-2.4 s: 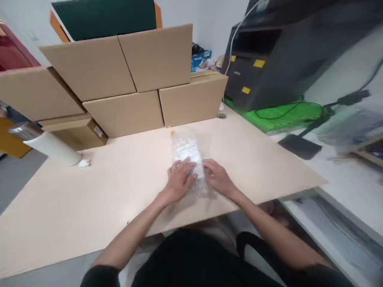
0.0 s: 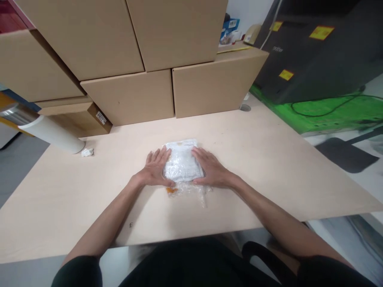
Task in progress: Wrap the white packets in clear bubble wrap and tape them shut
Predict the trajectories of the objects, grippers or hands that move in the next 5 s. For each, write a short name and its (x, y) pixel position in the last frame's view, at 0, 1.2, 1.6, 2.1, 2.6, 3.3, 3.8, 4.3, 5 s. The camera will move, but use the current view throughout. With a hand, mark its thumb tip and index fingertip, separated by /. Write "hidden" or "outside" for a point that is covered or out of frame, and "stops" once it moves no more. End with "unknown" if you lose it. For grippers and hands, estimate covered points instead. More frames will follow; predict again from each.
white packet with yellow print: (183, 163) (149, 172) (149, 173) (149, 167) (131, 179) (131, 181) (134, 186) (133, 185) (125, 186)
clear bubble wrap sheet: (184, 168) (179, 180) (176, 181) (176, 186) (178, 172) (178, 174) (171, 176) (170, 177) (169, 179)
left hand: (174, 185)/(171, 149) (125, 189)/(121, 187) (137, 195)/(138, 190) (139, 194)/(141, 183) (112, 205)/(102, 196) (119, 211)/(108, 197) (112, 212)/(110, 198) unknown
right hand: (192, 182)/(189, 151) (221, 145)/(222, 141) (214, 159)/(205, 159) (192, 186)/(198, 171) (217, 153)/(228, 136) (140, 185)/(148, 182) (142, 194)/(150, 189) (142, 193)/(147, 187) (138, 192)/(137, 190)

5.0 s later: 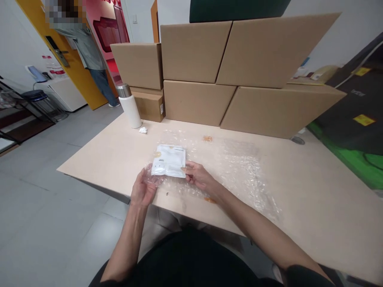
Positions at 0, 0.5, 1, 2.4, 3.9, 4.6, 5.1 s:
white packet with yellow print: (169, 161) (168, 159) (204, 164) (238, 170) (212, 168) (208, 163) (213, 163)
clear bubble wrap sheet: (211, 168) (206, 164) (221, 164) (243, 168) (214, 173) (209, 168) (214, 168)
left hand: (149, 168)/(151, 165) (161, 170)/(151, 159) (205, 185)/(216, 175) (258, 209)/(255, 188) (205, 145)/(202, 141) (212, 179)/(212, 151) (209, 178)/(210, 150)
right hand: (180, 169)/(179, 168) (180, 173)/(178, 173) (223, 201)/(218, 205) (254, 164)/(256, 170) (225, 155)/(230, 149) (215, 173)/(217, 152) (216, 174)/(218, 149)

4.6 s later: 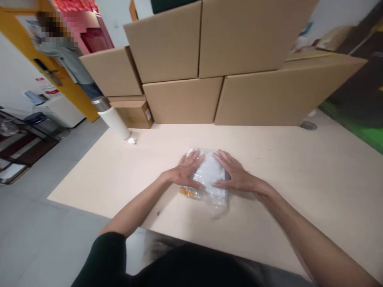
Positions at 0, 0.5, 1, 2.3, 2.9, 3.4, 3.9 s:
white packet with yellow print: (207, 171) (212, 171) (211, 174) (189, 166) (189, 172) (176, 162) (168, 169)
clear bubble wrap sheet: (207, 178) (213, 177) (212, 179) (219, 177) (214, 181) (223, 181) (223, 180)
left hand: (210, 192)/(209, 157) (209, 190)/(207, 156) (207, 193)/(204, 157) (158, 164)/(171, 154) (182, 187)/(167, 167) (151, 176)/(149, 175) (150, 182)/(148, 185)
right hand: (215, 183)/(215, 157) (215, 185)/(216, 154) (218, 196)/(217, 158) (263, 156)/(266, 148) (270, 146)/(241, 148) (262, 153)/(272, 151) (251, 157)/(249, 150)

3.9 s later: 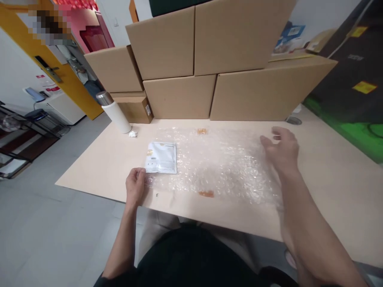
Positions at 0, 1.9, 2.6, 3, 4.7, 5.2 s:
white packet with yellow print: (162, 158) (156, 168) (151, 168) (151, 158) (212, 157) (214, 161)
clear bubble wrap sheet: (209, 164) (195, 168) (194, 167) (187, 162) (211, 154) (216, 159)
left hand: (146, 170)/(144, 173) (139, 176)/(137, 170) (137, 176)/(137, 172) (150, 175)/(149, 162) (214, 165)/(216, 159) (228, 179)/(223, 166)
right hand: (233, 142)/(232, 137) (159, 165)/(165, 166) (162, 166)/(161, 159) (158, 163)/(152, 168) unknown

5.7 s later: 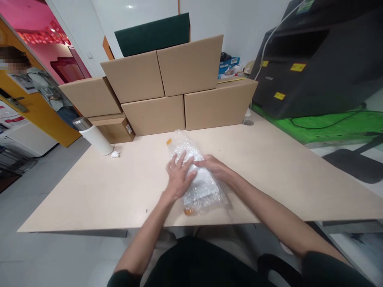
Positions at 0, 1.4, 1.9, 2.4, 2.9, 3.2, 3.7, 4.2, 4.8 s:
white packet with yellow print: (196, 175) (187, 165) (186, 163) (185, 162) (160, 166) (159, 171) (159, 171) (168, 180) (141, 178)
clear bubble wrap sheet: (196, 174) (189, 169) (188, 167) (191, 164) (181, 168) (182, 172) (175, 173) (179, 174) (184, 173)
left hand: (194, 170)/(193, 158) (180, 183)/(176, 153) (181, 179)/(174, 152) (189, 173)/(195, 170) (143, 175)/(143, 172) (144, 185)/(131, 176) (112, 197)/(100, 192) (151, 181)/(153, 186) (126, 182)/(126, 185)
right hand: (190, 164)/(192, 163) (197, 181)/(191, 152) (194, 176)/(194, 150) (203, 158)/(205, 155) (214, 147)/(217, 145) (202, 154)/(205, 149) (208, 158)/(214, 154) (211, 160)/(216, 156) (216, 158)/(222, 153)

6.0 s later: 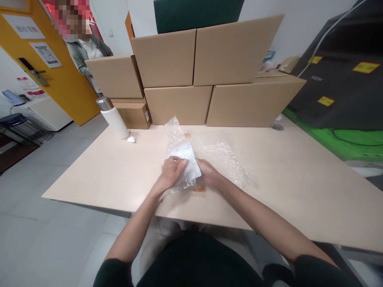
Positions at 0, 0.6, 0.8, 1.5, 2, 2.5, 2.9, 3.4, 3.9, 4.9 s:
white packet with yellow print: (184, 162) (185, 168) (195, 159) (220, 157) (225, 177) (209, 162) (206, 163) (210, 161) (209, 158) (184, 158)
clear bubble wrap sheet: (201, 160) (201, 161) (208, 157) (220, 155) (224, 180) (211, 167) (209, 169) (211, 168) (209, 165) (206, 161)
left hand: (185, 161)/(189, 164) (171, 157)/(167, 154) (182, 152)/(182, 149) (223, 171)/(227, 165) (208, 159)/(207, 143) (197, 149)/(188, 142) (206, 168)/(197, 149) (202, 182)/(197, 149) (202, 175)/(195, 147) (166, 157)/(165, 152)
right hand: (188, 158)/(185, 165) (185, 155)/(185, 165) (196, 152)/(188, 156) (225, 147)/(230, 153) (226, 160)/(221, 156) (215, 144)/(218, 143) (208, 163)/(208, 146) (215, 180)/(212, 151) (213, 173)/(214, 147) (251, 149)/(254, 145)

